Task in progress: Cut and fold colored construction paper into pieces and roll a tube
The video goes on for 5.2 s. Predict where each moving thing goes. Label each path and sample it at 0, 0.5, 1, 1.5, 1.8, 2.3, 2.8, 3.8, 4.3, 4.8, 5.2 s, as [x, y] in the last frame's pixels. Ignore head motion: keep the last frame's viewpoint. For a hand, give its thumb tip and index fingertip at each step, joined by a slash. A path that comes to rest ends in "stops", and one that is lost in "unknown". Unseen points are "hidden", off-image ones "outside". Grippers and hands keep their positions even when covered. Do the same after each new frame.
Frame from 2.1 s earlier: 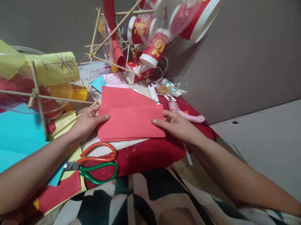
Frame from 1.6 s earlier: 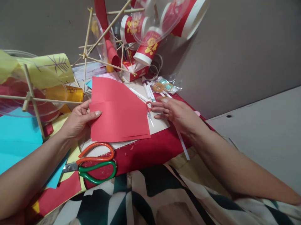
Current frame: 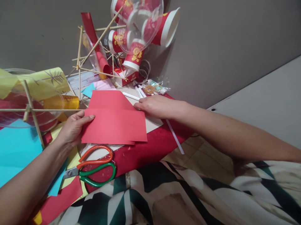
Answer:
large red paper sheet with a slanted edge: [111, 109] [114, 120] [114, 117] [110, 113] [114, 122] [117, 115] [124, 117] [132, 146] [131, 144] [132, 145] [130, 147]
small red paper rectangle: [115, 126] [115, 128] [117, 127] [125, 121] [145, 91] [145, 98] stops
small red-handled scissors: [143, 103] [150, 87] hidden hidden hidden [163, 93] stops
left hand: [98, 116]/[96, 113] [99, 119]/[99, 113] [100, 119]/[98, 112] [97, 118]/[96, 117] [100, 120]/[99, 114] [91, 116]/[90, 108] [97, 120]/[99, 108] [93, 133]/[96, 130] [94, 134]/[99, 126] [98, 133]/[98, 129] [92, 133]/[94, 131]
right hand: [144, 109]/[139, 112] [156, 94]/[155, 89] [132, 120]/[128, 107] [138, 114]/[142, 114] [158, 91]/[160, 89] [147, 102]/[145, 109] [145, 116]/[147, 112] [156, 128]/[153, 129] [157, 127]/[151, 129] [151, 126]/[155, 126] [150, 129]/[154, 130]

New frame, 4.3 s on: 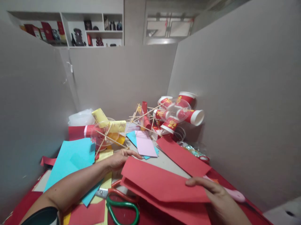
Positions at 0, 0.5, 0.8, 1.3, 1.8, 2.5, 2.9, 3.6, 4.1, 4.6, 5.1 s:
large red paper sheet with a slanted edge: [165, 187] [166, 186] [163, 189] [166, 185] [161, 179] [164, 166] [155, 172] [153, 177] [157, 196] [182, 190] [179, 173]
left hand: [139, 162]/[140, 160] [141, 162]/[141, 160] [137, 160]/[137, 160] [139, 164]/[138, 161] [141, 158]/[140, 157] [136, 141]/[139, 148] [136, 144]/[136, 147] [141, 151]/[139, 152] [145, 160]/[145, 162] [139, 149]/[140, 147] [142, 156]/[142, 154]
right hand: [192, 185]/[187, 184] [186, 179]/[190, 181] [185, 184]/[190, 188] [198, 189]/[199, 190] [201, 190]/[198, 191] [202, 190]/[190, 187] [189, 193]/[181, 199] [198, 184]/[187, 165] [147, 163]/[156, 175] [152, 157]/[153, 163] [156, 169]/[150, 174]

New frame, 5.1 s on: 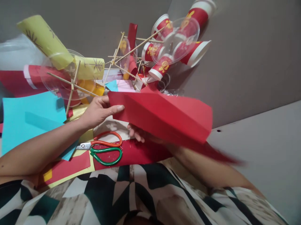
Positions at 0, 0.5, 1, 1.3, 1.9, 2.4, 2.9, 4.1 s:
large red paper sheet with a slanted edge: [165, 119] [149, 99] [132, 122] [124, 123] [115, 125] [113, 123] [113, 125] [114, 121]
left hand: [125, 108]/[124, 106] [123, 108]/[121, 107] [122, 114]/[130, 112] [122, 112]/[125, 107] [115, 101]/[122, 99] [117, 101]/[120, 101] [118, 101]/[120, 101] [113, 93]/[112, 101]
right hand: [139, 119]/[131, 124] [172, 95]/[170, 89] [142, 110]/[138, 111] [138, 103]/[132, 103] [136, 97]/[131, 89] [132, 90]/[133, 88] [132, 92]/[135, 95] [127, 98]/[124, 101]

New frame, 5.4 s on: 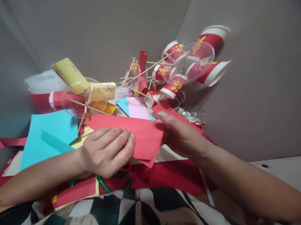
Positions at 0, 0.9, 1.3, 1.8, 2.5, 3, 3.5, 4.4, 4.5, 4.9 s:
large red paper sheet with a slanted edge: [132, 134] [151, 144] [154, 139] [154, 129] [153, 153] [155, 158] [148, 137] [148, 143] stops
left hand: [129, 149]/[133, 142] [131, 123]/[133, 131] [132, 130]/[131, 134] [124, 110]/[123, 119] [128, 122]/[128, 127] [126, 117]/[129, 126] [129, 119]/[131, 123] [134, 127]/[129, 139] [133, 128]/[129, 140] [133, 130]/[124, 143]
right hand: [154, 114]/[152, 140] [175, 133]/[188, 141] [170, 127]/[168, 128] [170, 122]/[170, 122] [177, 115]/[166, 121] [149, 139]/[152, 145] [153, 127]/[154, 130] [157, 123]/[154, 130] [155, 121]/[154, 131] [149, 119]/[149, 126]

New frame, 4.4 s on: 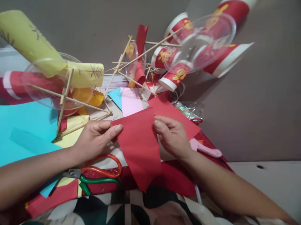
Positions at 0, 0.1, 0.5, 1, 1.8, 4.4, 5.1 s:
large red paper sheet with a slanted edge: [140, 147] [141, 147] [141, 148] [140, 148] [140, 144] [138, 129] [137, 124]
left hand: [123, 127]/[117, 141] [123, 128]/[117, 142] [123, 131]/[110, 147] [127, 126]/[120, 143] [125, 120]/[123, 135] [124, 134]/[120, 133] [119, 123]/[115, 136]
right hand: [153, 122]/[149, 129] [151, 120]/[148, 131] [143, 117]/[143, 126] [154, 106]/[155, 125] [141, 113]/[151, 128] [156, 123]/[154, 118] [148, 128]/[145, 130]

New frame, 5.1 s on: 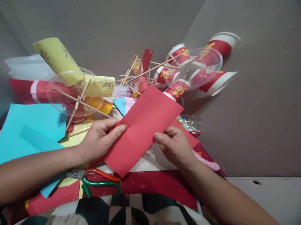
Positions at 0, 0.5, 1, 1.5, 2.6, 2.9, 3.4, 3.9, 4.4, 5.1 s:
large red paper sheet with a slanted edge: [142, 129] [143, 124] [140, 121] [141, 128] [140, 135] [134, 145] [156, 131] [141, 138] [132, 137] [159, 154]
left hand: [127, 127]/[122, 139] [127, 125]/[127, 132] [127, 124]/[127, 129] [127, 129]/[127, 133] [133, 139]/[134, 141] [132, 138]/[133, 142] [128, 139]/[136, 142] [125, 129]/[127, 132] [115, 110]/[112, 114] [119, 108]/[121, 117]
right hand: [152, 134]/[149, 136] [134, 151]/[137, 164] [143, 133]/[144, 144] [161, 117]/[161, 121] [154, 125]/[154, 129] [148, 133]/[153, 138] [160, 140]/[163, 131] [155, 147]/[154, 137] [141, 149]/[143, 160] [156, 139]/[173, 144]

